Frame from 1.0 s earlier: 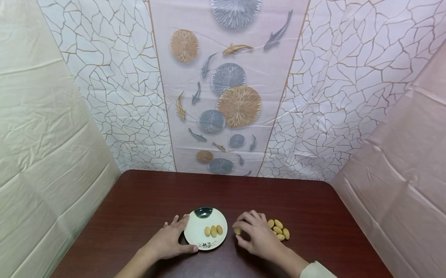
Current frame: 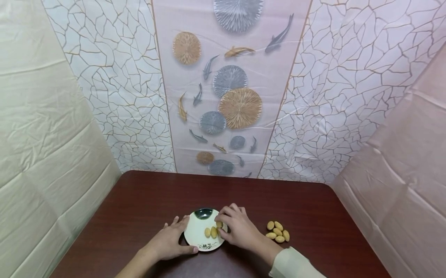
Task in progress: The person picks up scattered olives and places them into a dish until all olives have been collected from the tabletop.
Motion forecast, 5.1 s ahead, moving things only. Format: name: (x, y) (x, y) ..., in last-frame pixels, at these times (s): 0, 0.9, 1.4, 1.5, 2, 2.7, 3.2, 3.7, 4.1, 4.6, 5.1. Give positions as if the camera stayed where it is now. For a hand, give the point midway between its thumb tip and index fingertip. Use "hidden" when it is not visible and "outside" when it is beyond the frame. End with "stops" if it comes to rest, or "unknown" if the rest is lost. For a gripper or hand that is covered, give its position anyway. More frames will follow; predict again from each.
yellow olive: (219, 224) (211, 218) (195, 221) stops
right hand: (221, 224) (219, 222) (225, 221) (227, 222) (237, 223) (249, 224) (257, 222) (265, 222) (268, 223) (269, 222) (263, 224)

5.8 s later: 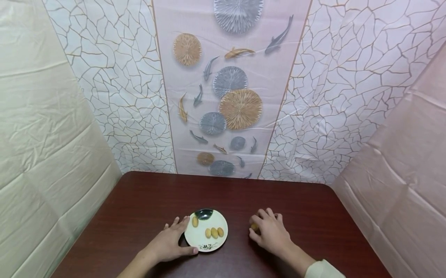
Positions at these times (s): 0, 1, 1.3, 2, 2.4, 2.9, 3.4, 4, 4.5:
yellow olive: (254, 227) (232, 234) (227, 235) (221, 230) (219, 226) (217, 223) (215, 224) stops
right hand: (255, 226) (233, 235) (228, 234) (222, 229) (219, 226) (218, 222) (217, 222) (218, 225) (226, 230)

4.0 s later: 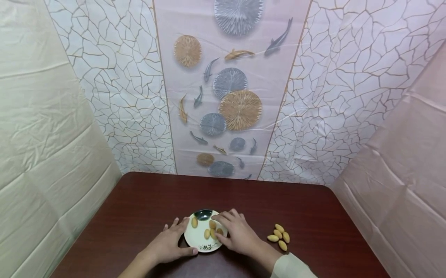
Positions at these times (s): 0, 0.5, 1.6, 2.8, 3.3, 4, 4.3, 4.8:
yellow olive: (272, 238) (272, 238) hidden hidden (271, 239) (268, 239) (263, 237) (249, 236)
right hand: (218, 225) (225, 230) (249, 235) (268, 241) (270, 240) (269, 237) (262, 236) (248, 235)

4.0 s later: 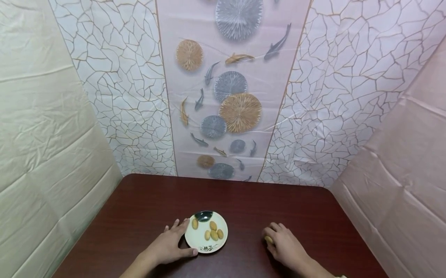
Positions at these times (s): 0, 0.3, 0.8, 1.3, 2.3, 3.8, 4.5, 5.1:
yellow olive: (268, 239) (263, 238) (249, 237) (237, 238) (218, 241) (209, 241) stops
right hand: (269, 238) (262, 236) (248, 236) (236, 236) (217, 240) (220, 244) (233, 243) (246, 242)

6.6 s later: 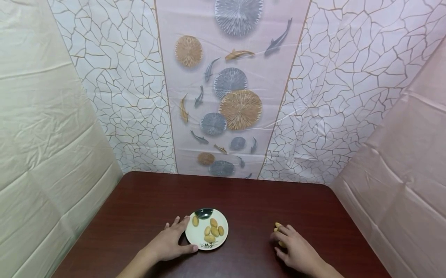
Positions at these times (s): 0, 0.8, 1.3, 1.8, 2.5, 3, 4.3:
yellow olive: (282, 243) (284, 242) (280, 240) (270, 238) (254, 234) (242, 231) (224, 225)
right hand: (276, 242) (283, 242) (278, 239) (269, 237) (254, 234) (241, 230) (223, 222)

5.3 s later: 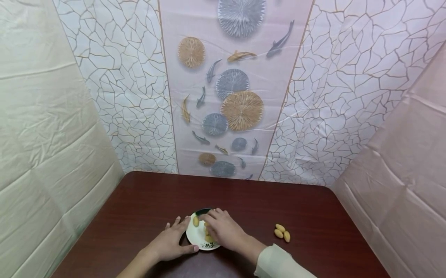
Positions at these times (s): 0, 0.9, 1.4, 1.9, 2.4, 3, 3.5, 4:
right hand: (207, 222) (206, 222) (208, 226) (213, 230) (227, 231) (251, 229) (269, 231) (279, 232)

